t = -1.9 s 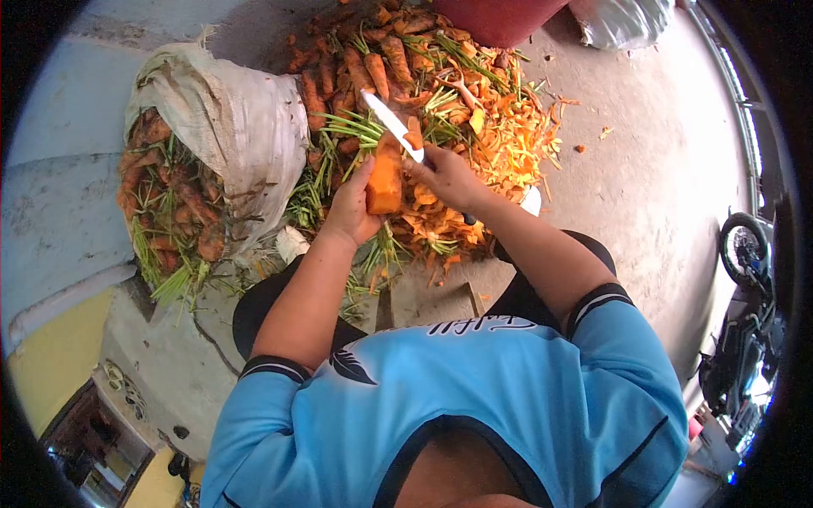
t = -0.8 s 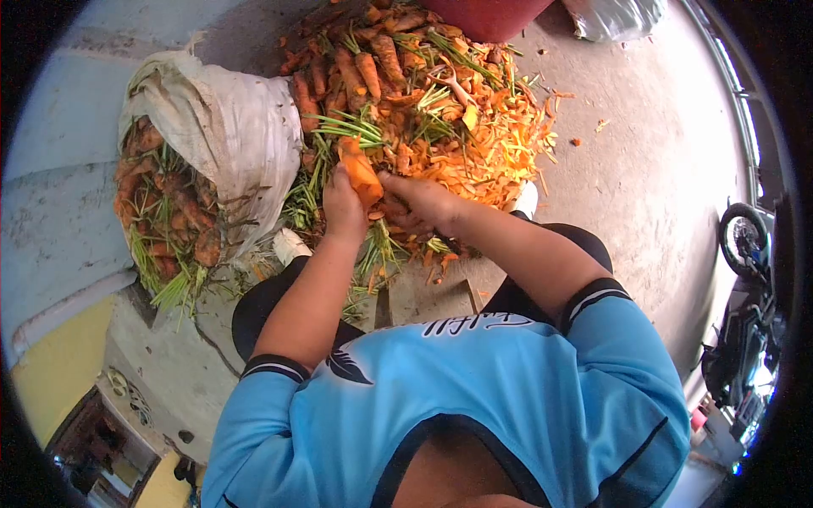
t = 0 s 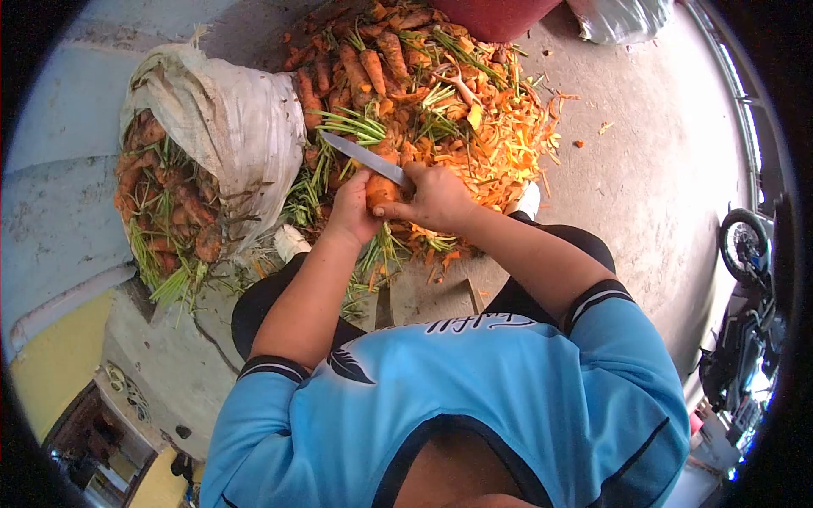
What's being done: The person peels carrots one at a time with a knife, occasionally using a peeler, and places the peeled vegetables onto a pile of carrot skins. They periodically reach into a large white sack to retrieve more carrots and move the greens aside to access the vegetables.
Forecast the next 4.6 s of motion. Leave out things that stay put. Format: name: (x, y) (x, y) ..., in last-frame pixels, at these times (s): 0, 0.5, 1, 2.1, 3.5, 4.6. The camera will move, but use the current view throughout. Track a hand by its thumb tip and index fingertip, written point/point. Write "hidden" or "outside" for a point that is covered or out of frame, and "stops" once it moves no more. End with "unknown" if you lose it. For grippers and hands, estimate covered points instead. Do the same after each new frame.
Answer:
kitchen knife with dark handle: (375, 163) (353, 184) (376, 138) (359, 165) (429, 139) (409, 138)
thick carrot: (382, 185) (372, 173) (374, 180) (375, 173) (350, 170) (351, 174)
left hand: (368, 163)/(389, 157) (353, 163)/(373, 162) (359, 158)/(381, 154) (358, 158)/(377, 157) (337, 156)/(340, 155) (335, 159)/(348, 156)
right hand: (380, 213)/(413, 186) (377, 206)/(402, 200) (392, 212)/(410, 169) (376, 210)/(404, 199) (436, 146)/(444, 152) (477, 99)/(485, 99)

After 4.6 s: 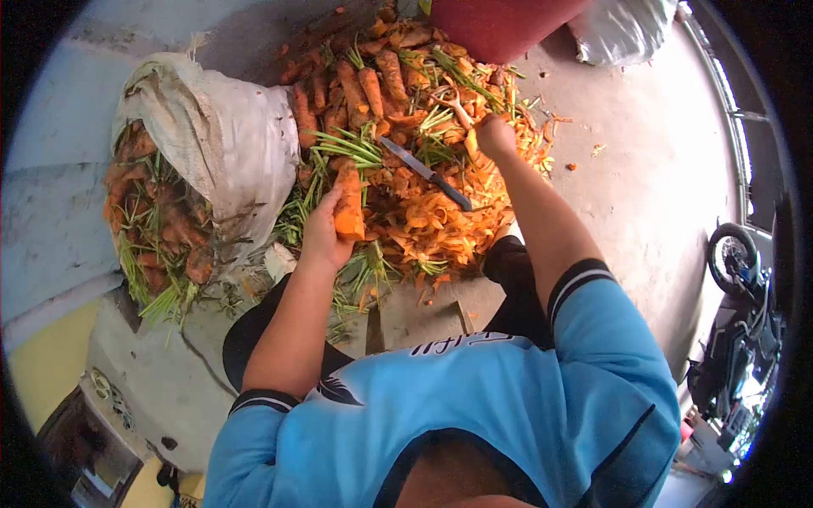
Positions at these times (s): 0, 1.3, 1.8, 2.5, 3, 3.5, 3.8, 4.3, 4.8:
peach Y-shaped peeler: (460, 110) (390, 209) (436, 198) (462, 169) (420, 219) (414, 231) (428, 207) (409, 240) (424, 211)
thick carrot: (348, 202) (358, 250) (382, 244) (389, 240) (385, 249) (392, 244) (392, 248) stops
left hand: (332, 187)/(345, 183) (341, 225)/(371, 227) (372, 222)/(400, 224) (371, 223)/(392, 223) (372, 219)/(390, 217) (380, 219)/(394, 216) (382, 220)/(394, 217) (383, 222)/(405, 218) (375, 222)/(392, 221)
right hand: (476, 124)/(483, 124) (417, 231)/(410, 211) (448, 155)/(465, 176) (464, 137)/(484, 162) (424, 167)/(445, 185) (414, 174)/(440, 190) (432, 158)/(452, 180) (405, 187)/(429, 195) (423, 162)/(444, 179)

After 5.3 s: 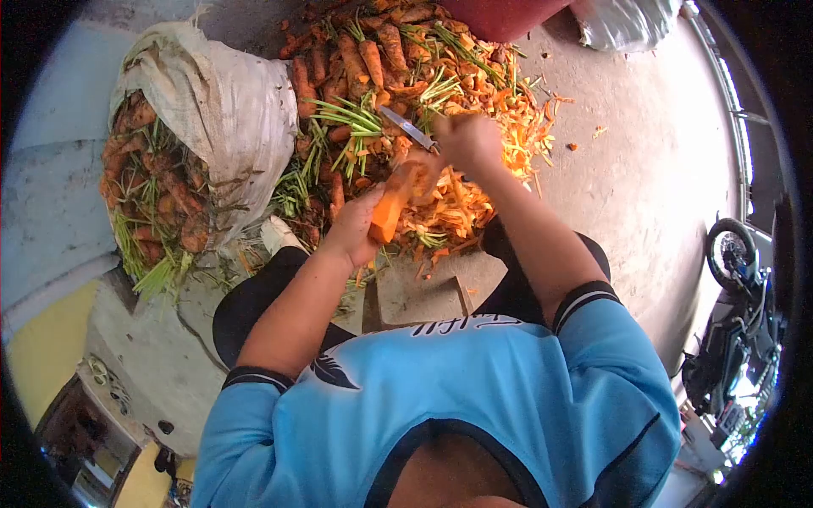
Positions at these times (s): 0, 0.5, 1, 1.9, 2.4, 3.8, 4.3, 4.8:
peach Y-shaped peeler: (429, 170) (433, 169) (448, 146) (431, 167) (448, 153) (440, 182) (432, 175) (440, 158)
thick carrot: (393, 206) (392, 206) (396, 206) (401, 206) (409, 203) (397, 203) stops
left hand: (382, 181)/(397, 181) (377, 179)/(396, 181) (382, 188)/(395, 188) (409, 232)/(410, 220) (406, 242)/(400, 217) (405, 237)/(402, 188) (403, 241)/(405, 198) (411, 225)/(401, 195)
right hand: (428, 122)/(453, 140) (436, 118)/(454, 143) (451, 107)/(473, 133) (430, 121)/(456, 140) (447, 119)/(478, 139) (444, 131)/(470, 152) (436, 127)/(460, 144) (439, 120)/(464, 140)

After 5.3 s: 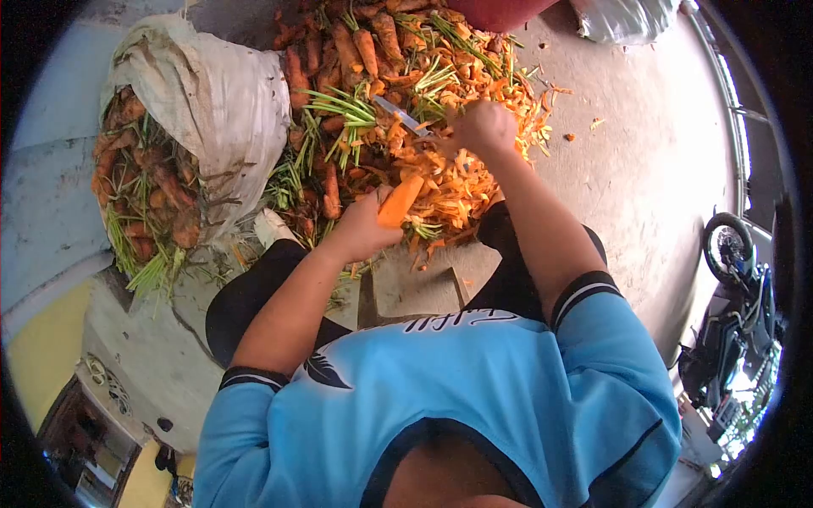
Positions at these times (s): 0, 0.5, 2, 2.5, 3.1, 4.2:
peach Y-shaped peeler: (445, 146) (418, 178) (414, 173) (410, 185) (419, 169) (422, 108)
thick carrot: (400, 201) (393, 203) (386, 194) (392, 206) (391, 202) (377, 182)
left hand: (400, 228)/(393, 195) (389, 228)/(375, 187) (379, 179)/(395, 182) (382, 181)/(400, 183) (381, 180)/(400, 181) (363, 166)/(387, 173)
right hand: (443, 110)/(474, 135) (419, 132)/(451, 144) (411, 126)/(435, 136) (404, 137)/(430, 146) (417, 123)/(442, 137) (447, 89)/(438, 117)

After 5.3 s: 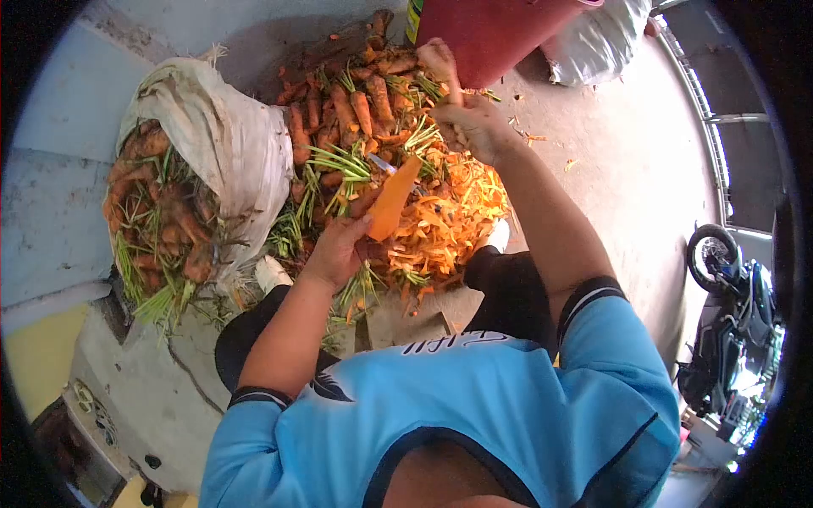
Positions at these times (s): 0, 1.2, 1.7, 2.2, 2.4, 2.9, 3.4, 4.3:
kitchen knife with dark handle: (384, 165) (384, 165) (384, 165) (384, 165) (384, 165) (384, 165) (393, 155) (362, 192)
peach Y-shaped peeler: (448, 76) (413, 117) (364, 116) (394, 152) (380, 207) (410, 171) hidden hidden
tapered carrot with green stem: (362, 112) (362, 112) (355, 103) (368, 132) (349, 207) (338, 221) (348, 234) (379, 225)
left hand: (364, 212)/(380, 197) (380, 267)/(362, 268) (377, 252)/(366, 242) (340, 202)/(348, 205) (334, 196)/(348, 196) (334, 204)/(345, 202) (360, 212)/(363, 207) (394, 240)/(384, 222)
right hand: (434, 110)/(441, 122) (402, 140)/(414, 140) (359, 131)/(373, 129) (389, 171)/(392, 178) (374, 228)/(379, 223) (422, 195)/(417, 171) (419, 188)/(429, 180) (382, 233)/(399, 224)

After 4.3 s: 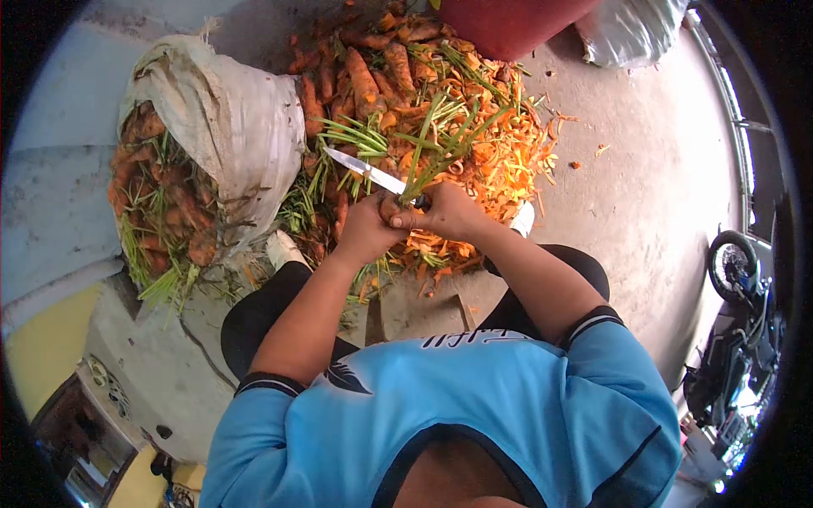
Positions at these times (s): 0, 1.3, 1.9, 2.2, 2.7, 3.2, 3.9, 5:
kitchen knife with dark handle: (375, 174) (412, 144) hidden hidden hidden hidden hidden (428, 186)
peach Y-shaped peeler: hidden (438, 153) (438, 153) (438, 153) (438, 153) (438, 153) (438, 153) (416, 184)
tapered carrot with green stem: (391, 213) (384, 227) (368, 213) (376, 225) (371, 234) (361, 238) (360, 224) (362, 199)
left hand: (409, 228)/(398, 207) (399, 227)/(399, 213) (382, 208)/(384, 211) (392, 223)/(387, 227) (387, 229)/(379, 232) (379, 225)/(374, 228) (356, 191)/(369, 201) (357, 200)/(371, 192)
right hand: (395, 223)/(415, 210) (419, 173)/(431, 200) (415, 215)/(424, 207) (420, 220)/(424, 216) (425, 221)/(426, 212) (453, 214)/(460, 210) (440, 183)/(452, 174) (433, 159)/(451, 175)

